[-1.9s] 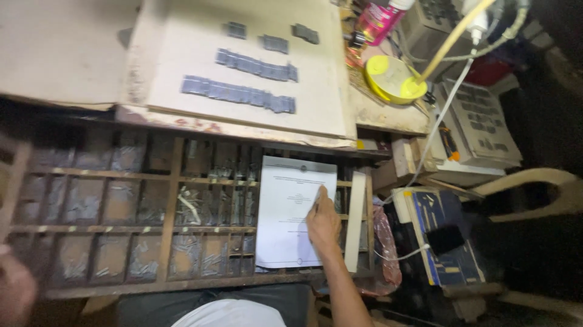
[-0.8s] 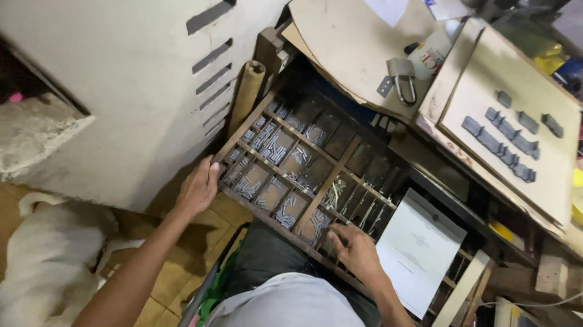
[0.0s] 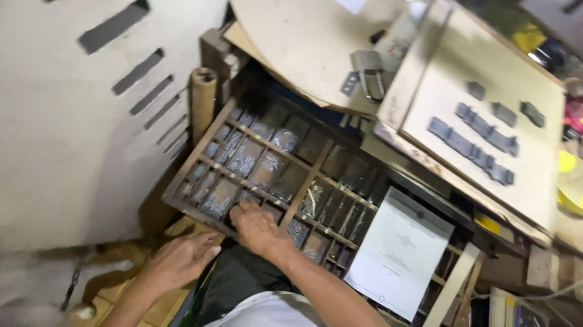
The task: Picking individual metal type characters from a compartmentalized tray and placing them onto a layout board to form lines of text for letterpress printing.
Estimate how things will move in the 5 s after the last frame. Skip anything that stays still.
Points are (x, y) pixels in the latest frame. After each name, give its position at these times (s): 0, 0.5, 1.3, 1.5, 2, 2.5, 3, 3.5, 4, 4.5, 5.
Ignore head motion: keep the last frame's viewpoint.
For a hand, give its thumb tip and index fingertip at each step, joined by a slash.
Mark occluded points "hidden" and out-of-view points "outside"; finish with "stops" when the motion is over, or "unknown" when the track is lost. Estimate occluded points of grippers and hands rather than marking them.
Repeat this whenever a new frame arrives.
small row of metal type pieces: hidden (247, 227) (213, 242) (191, 249) (188, 245) (187, 248) (184, 244) (179, 233) (247, 224) (293, 241) (285, 252)
left hand: (220, 247)/(216, 237) (234, 240)/(240, 225) (204, 257)/(211, 238) (188, 257)/(190, 241) (182, 258)/(191, 239) (185, 256)/(192, 242) (183, 253)/(187, 239) (178, 241)/(181, 229) (242, 231)/(250, 220) (274, 254)/(290, 240) (274, 260)/(291, 251)
right hand: (244, 230)/(240, 224) (256, 229)/(250, 221) (213, 248)/(210, 247) (205, 226)/(202, 234) (199, 193)/(202, 202) (197, 196)/(194, 193) (199, 203)/(194, 196) (197, 197)/(198, 197) (276, 218)/(273, 214) (298, 241)/(293, 243) (334, 218)/(335, 211)

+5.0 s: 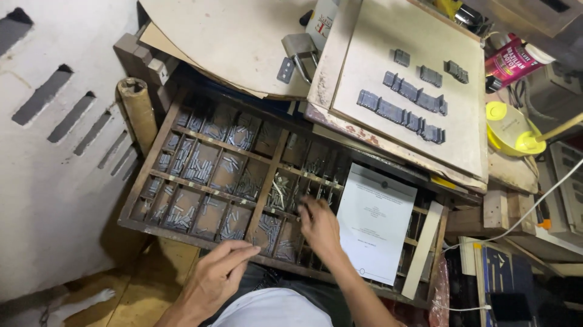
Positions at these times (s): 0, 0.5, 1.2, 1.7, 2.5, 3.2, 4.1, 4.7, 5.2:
white printed sheet of paper: (374, 223) (374, 223) (374, 223) (374, 223) (391, 228) (400, 233) stops
small row of metal type pieces: (254, 252) (267, 241) (273, 250) (285, 257) (264, 252) (285, 250) (295, 254) (298, 255) (313, 251)
left hand: (244, 262)/(259, 249) (268, 248)/(267, 222) (275, 256)/(273, 238) (277, 270)/(288, 257) (255, 261)/(270, 252) (284, 257)/(289, 247) (291, 263)/(299, 251) (296, 264)/(301, 250) (306, 262)/(319, 246)
right hand: (301, 207)/(301, 199) (304, 201)/(300, 200) (309, 247)/(303, 241) (290, 257)/(284, 259) (355, 257)/(373, 229) (354, 235)/(352, 230) (330, 212)/(330, 205) (342, 218)/(337, 216) (334, 222)/(331, 218)

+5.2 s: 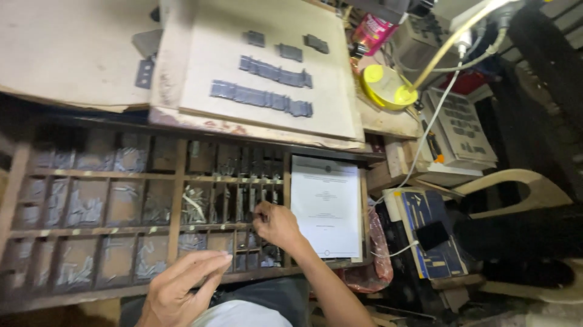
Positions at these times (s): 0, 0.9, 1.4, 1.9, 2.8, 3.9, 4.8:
small row of metal type pieces: (227, 261) (263, 256) (262, 265) (264, 266) (267, 267) (177, 315) (105, 305)
left hand: (223, 275)/(231, 254) (261, 265)/(261, 249) (261, 277)/(267, 255) (250, 260)/(256, 248) (267, 277)/(264, 257) (184, 316)/(191, 304) (106, 315)/(91, 302)
right hand: (259, 220)/(256, 215) (283, 250)/(279, 241) (264, 261)/(256, 259) (287, 247)/(287, 232) (279, 257)/(267, 253) (158, 271)/(156, 270) (124, 294)/(119, 294)

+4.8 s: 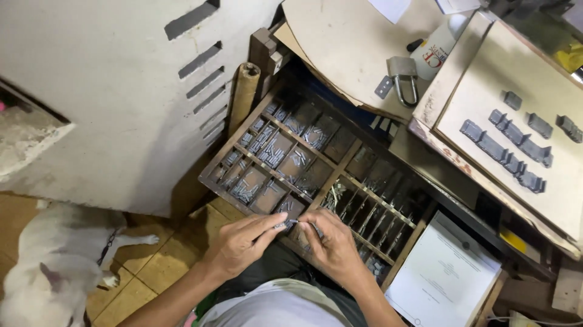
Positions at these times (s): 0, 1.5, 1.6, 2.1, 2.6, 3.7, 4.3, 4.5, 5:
small row of metal type pieces: (286, 223) (261, 230) (257, 224) (251, 208) (253, 213) (251, 205) (280, 232) (282, 236) (292, 251)
left hand: (279, 230)/(284, 216) (268, 231)/(275, 223) (263, 225)/(269, 216) (253, 215)/(254, 200) (258, 218)/(251, 193) (254, 210)/(254, 200) (284, 238)/(285, 219) (289, 244)/(287, 222) (292, 255)/(301, 241)
right hand: (301, 225)/(298, 223) (230, 180)/(238, 188) (228, 184)/(233, 185) (228, 183)/(233, 187) (234, 186)/(243, 174) (282, 203)/(279, 207) (312, 235)/(309, 225) (311, 237)/(304, 232) (296, 247)/(288, 252)

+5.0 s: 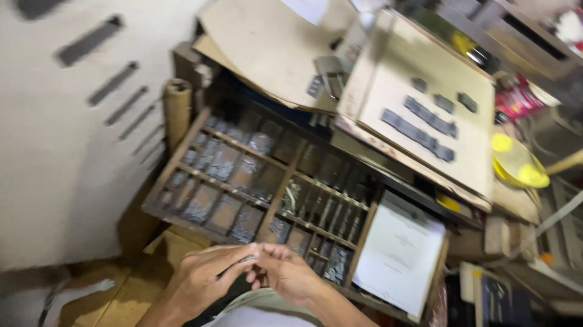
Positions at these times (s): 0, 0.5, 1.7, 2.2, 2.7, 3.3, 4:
small row of metal type pieces: (249, 258) (241, 249) (328, 245) (340, 254) (342, 257) (337, 256) (337, 256)
left hand: (248, 262)/(254, 245) (243, 255)/(248, 241) (329, 253)/(333, 231) (340, 259)/(346, 238) (339, 259)/(350, 243) (343, 263)/(345, 240) (339, 265)/(345, 241)
right hand: (253, 253)/(246, 259) (333, 228)/(331, 222) (360, 243)/(357, 241) (358, 256)/(353, 247) (352, 260)/(346, 256) (348, 262)/(341, 255) (349, 263)/(340, 256)

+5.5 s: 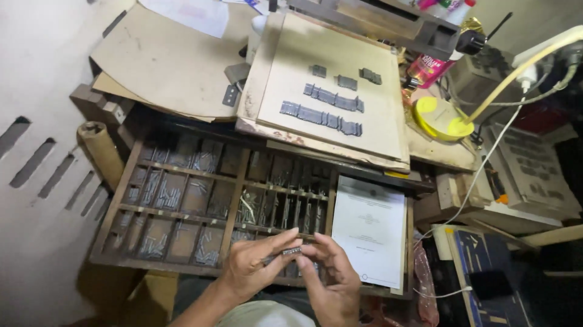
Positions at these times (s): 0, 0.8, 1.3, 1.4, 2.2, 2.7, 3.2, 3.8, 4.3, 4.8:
small row of metal type pieces: (291, 251) (277, 256) (242, 279) (244, 278) (255, 263) (279, 258) (284, 262) (284, 261) (279, 260) (277, 256)
left hand: (297, 257)/(294, 229) (279, 265)/(281, 246) (248, 280)/(251, 272) (249, 279)/(253, 270) (262, 270)/(257, 243) (282, 264)/(280, 241) (286, 267)/(282, 244) (282, 267)/(279, 244) (282, 265)/(280, 242) (283, 264)/(280, 239)
right hand: (300, 260)/(315, 235) (304, 263)/(301, 259) (302, 228)/(299, 226) (304, 217)/(303, 211) (297, 230)/(295, 229) (308, 254)/(303, 250) (304, 263)/(301, 256) (302, 258)/(297, 255) (294, 261)/(287, 257) (290, 262)/(284, 256)

